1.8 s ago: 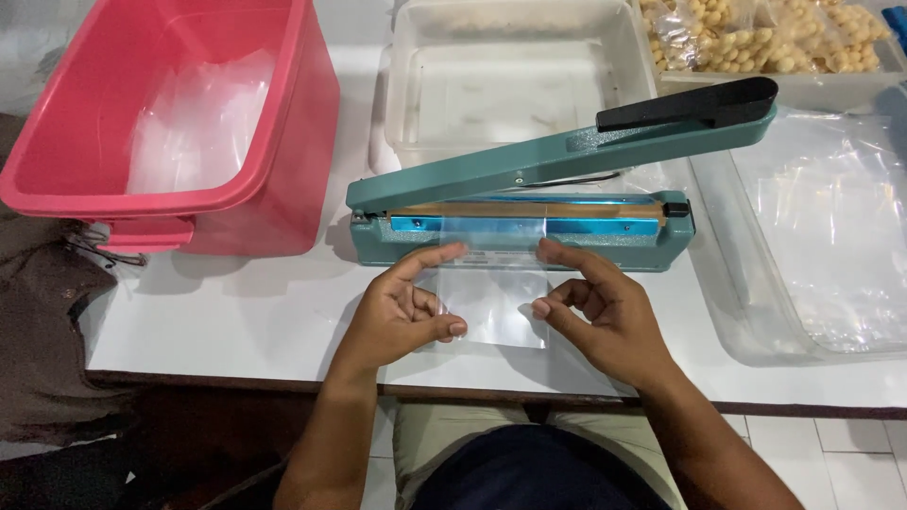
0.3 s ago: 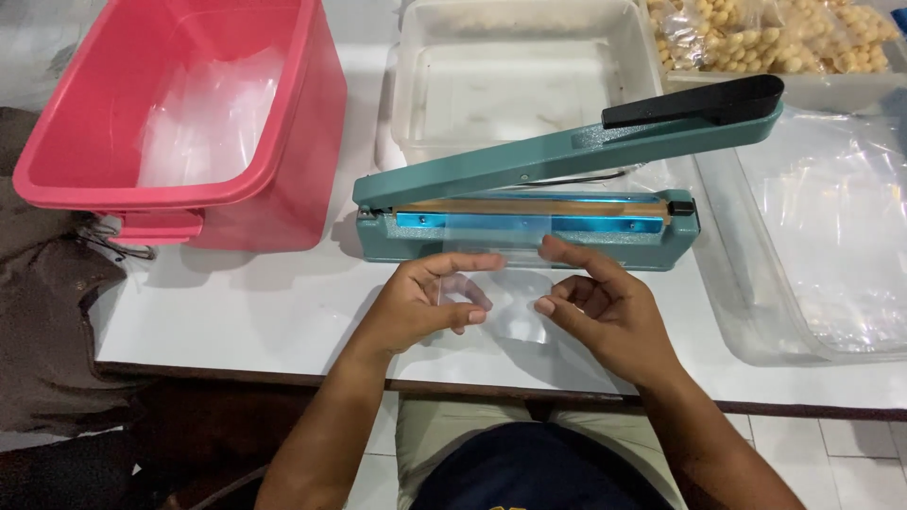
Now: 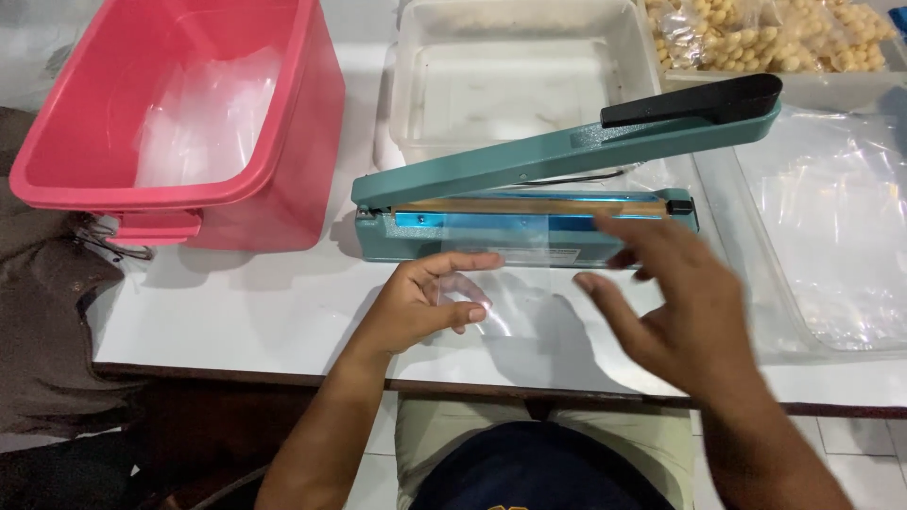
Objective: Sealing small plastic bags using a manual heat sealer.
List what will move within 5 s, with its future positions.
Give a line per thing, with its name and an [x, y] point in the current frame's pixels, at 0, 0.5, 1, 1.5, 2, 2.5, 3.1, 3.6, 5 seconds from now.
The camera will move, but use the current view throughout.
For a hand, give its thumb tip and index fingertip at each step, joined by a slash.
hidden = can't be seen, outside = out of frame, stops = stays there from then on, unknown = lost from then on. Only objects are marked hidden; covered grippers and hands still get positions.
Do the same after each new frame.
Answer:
teal heat sealer lever arm: [568, 150] [555, 154] [547, 169] [546, 182] [542, 187] stops
small clear plastic bag: [495, 272] [493, 273] [492, 273] [492, 275] [492, 276] [492, 276] [522, 237] stops
left hand: [485, 315]/[495, 264] [481, 299]/[495, 261] [480, 304]/[492, 263] [483, 305]/[493, 265] [482, 306]/[491, 265] [481, 306]/[491, 267] [489, 345]/[466, 263] [552, 242]/[519, 164] [560, 250]/[517, 162]
right hand: [581, 279]/[595, 218] [566, 137]/[617, 41] [563, 147]/[624, 123] [569, 159]/[616, 131] [570, 166]/[617, 143] [569, 172]/[612, 154] [568, 173]/[601, 147] [560, 185]/[600, 142] [559, 183]/[595, 140]

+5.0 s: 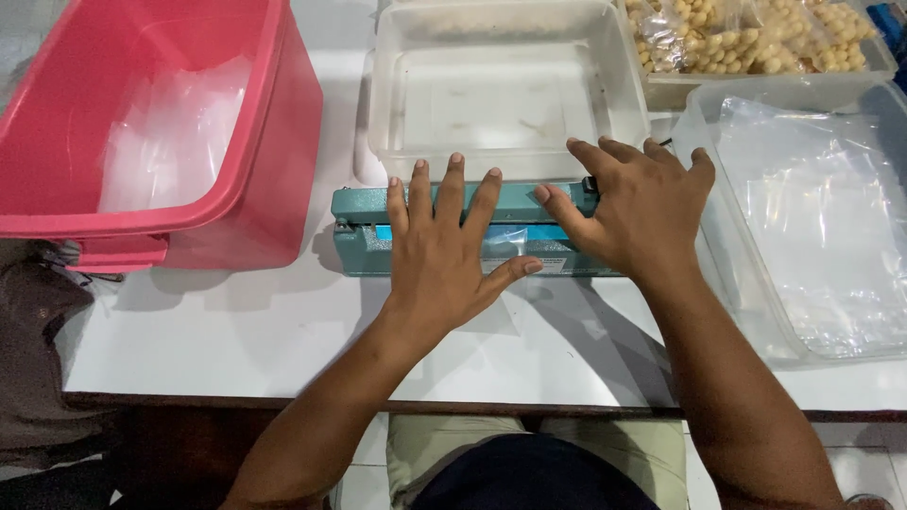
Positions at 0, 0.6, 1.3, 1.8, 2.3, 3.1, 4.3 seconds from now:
teal heat sealer lever arm: [522, 201] [522, 203] [522, 202] [523, 202] [522, 178] [546, 158] [546, 158]
small clear plastic bag: [503, 246] [503, 246] [503, 246] [503, 246] [503, 246] [474, 273] [477, 260]
left hand: [542, 262]/[495, 172] [545, 265]/[497, 173] [545, 269]/[496, 173] [479, 307]/[434, 260] [470, 328]/[435, 288] [447, 300]/[442, 265] [438, 287]/[436, 232]
right hand: [539, 192]/[576, 146] [541, 193]/[577, 144] [542, 191]/[578, 142] [546, 189]/[584, 143] [538, 162]/[595, 98] [550, 289]/[561, 259] [512, 275]/[519, 221]

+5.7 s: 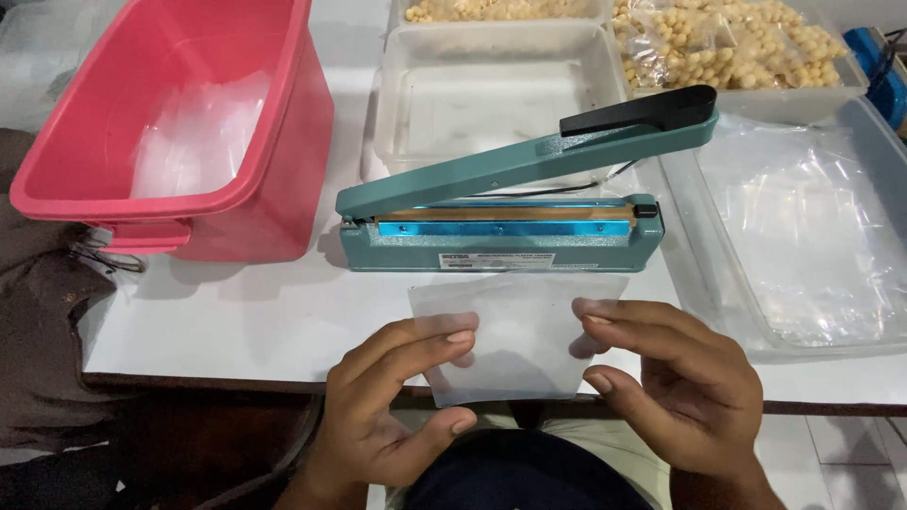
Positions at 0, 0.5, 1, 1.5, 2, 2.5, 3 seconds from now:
small clear plastic bag: [516, 339] [514, 332] [506, 322] [510, 298] [507, 294] [518, 296] [525, 295]
left hand: [471, 410]/[465, 341] [459, 412]/[472, 344] [453, 319]/[464, 311] [456, 284]/[466, 309] [465, 294]/[467, 316] [465, 283]/[465, 310] [468, 284]/[469, 305]
right hand: [591, 376]/[599, 327] [601, 354]/[592, 314] [566, 306]/[564, 299] [579, 281]/[575, 304] [582, 280]/[578, 302] [592, 290]/[592, 314] [599, 296]/[599, 324]

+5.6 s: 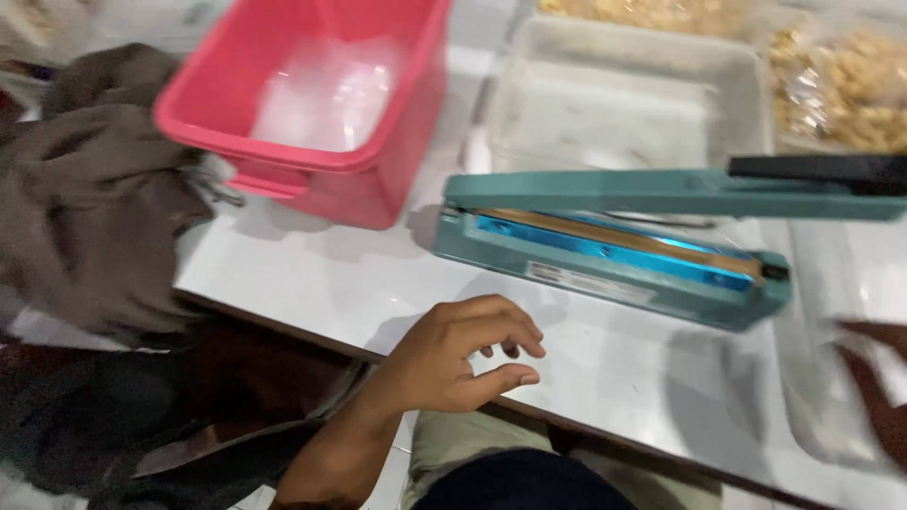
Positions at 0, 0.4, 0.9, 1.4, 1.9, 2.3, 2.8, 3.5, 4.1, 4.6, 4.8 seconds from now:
small clear plastic bag: hidden hidden hidden hidden hidden hidden outside [593, 260] [630, 267] [605, 276] [605, 278]
left hand: [535, 374]/[536, 356] [381, 154]/[387, 151] [353, 139]/[318, 125] [349, 153]/[323, 100] [355, 141]/[322, 121] [353, 141]/[310, 127] outside [553, 238]/[573, 215] [632, 272]/[618, 199] [578, 238]/[596, 216] [580, 240]/[596, 218]
right hand: [795, 356]/[791, 332] [513, 347]/[506, 325] [506, 354]/[497, 328] [508, 357]/[499, 335] [506, 359]/[498, 338] [508, 359]/[499, 338] [511, 349]/[499, 321] [614, 291]/[609, 249] [646, 294]/[641, 235] [670, 260]/[670, 257] [676, 263]/[672, 249]

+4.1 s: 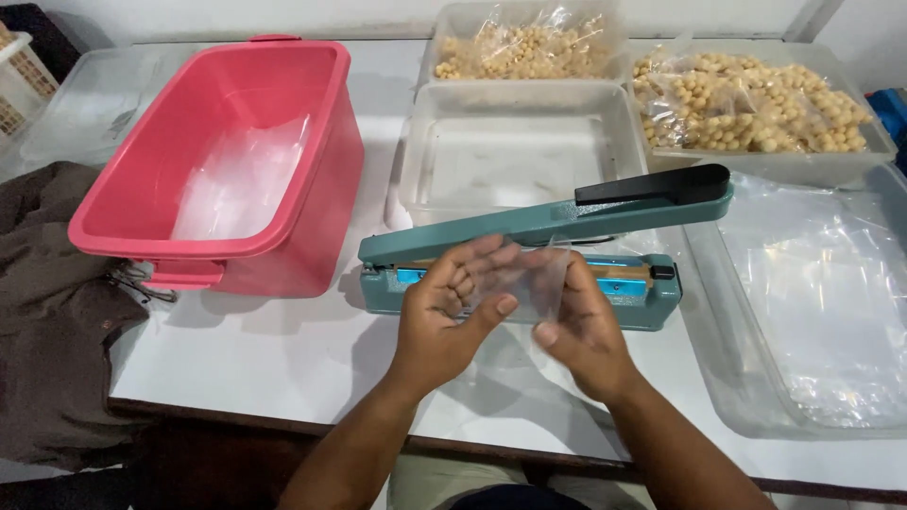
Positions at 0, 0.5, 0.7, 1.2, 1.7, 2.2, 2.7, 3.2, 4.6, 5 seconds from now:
small clear plastic bag: [516, 297] [506, 307] [504, 309] [500, 352] [499, 363] [523, 360] [513, 352] [512, 356] [491, 331] [480, 325]
left hand: [515, 302]/[496, 240] [469, 280]/[489, 255] [471, 281]/[487, 258] [523, 347]/[533, 344] [511, 324]/[531, 330] [479, 323]/[495, 305] [471, 359]/[477, 303] [473, 394]/[470, 299] [450, 360]/[451, 302] [443, 347]/[440, 289]
right hand: [530, 320]/[524, 266] [557, 283]/[559, 279] [560, 285]/[558, 272] [528, 329]/[527, 319] [546, 308]/[541, 300] [580, 329]/[607, 302] [569, 357]/[571, 301] [570, 391]/[562, 316] [533, 398]/[533, 295] [520, 385]/[519, 287]

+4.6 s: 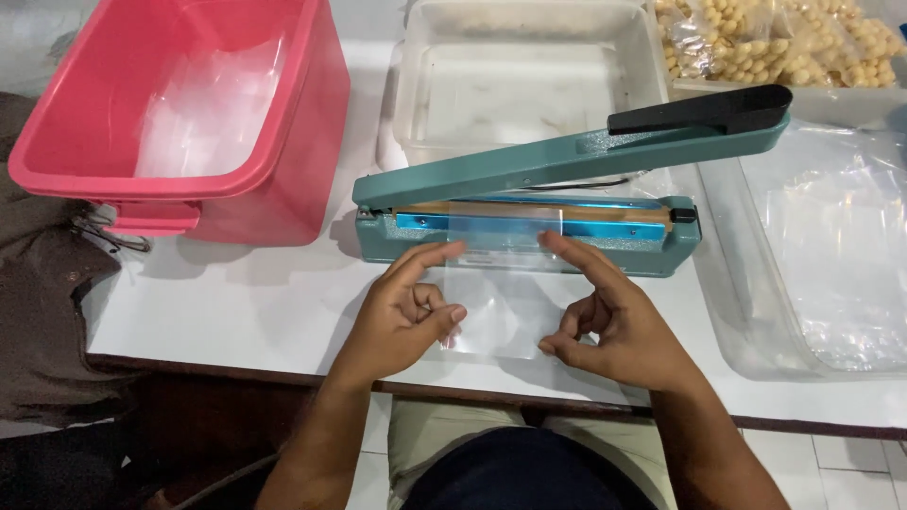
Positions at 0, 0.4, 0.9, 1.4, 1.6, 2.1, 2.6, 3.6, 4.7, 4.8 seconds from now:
teal heat sealer lever arm: [572, 156] [572, 156] [572, 156] [572, 156] [572, 156] [572, 156] [572, 156] [572, 156] [558, 172] [555, 174]
small clear plastic bag: [503, 280] [491, 274] [486, 269] stops
left hand: [459, 311]/[458, 249] [451, 298]/[446, 236] [447, 287]/[446, 230] [446, 288]/[446, 230] [447, 287]/[457, 245] [457, 287]/[480, 257] [464, 296]/[481, 257] [463, 296]/[484, 253] [463, 293]/[481, 262] [463, 293]/[481, 262]
right hand: [548, 350]/[549, 241] [533, 336]/[533, 232] [531, 327]/[536, 231] [532, 330]/[535, 233] [530, 330]/[535, 233] [529, 328]/[535, 230] [529, 330]/[536, 231] [532, 321]/[550, 233] [563, 151]/[624, 115] [562, 157]/[621, 117]

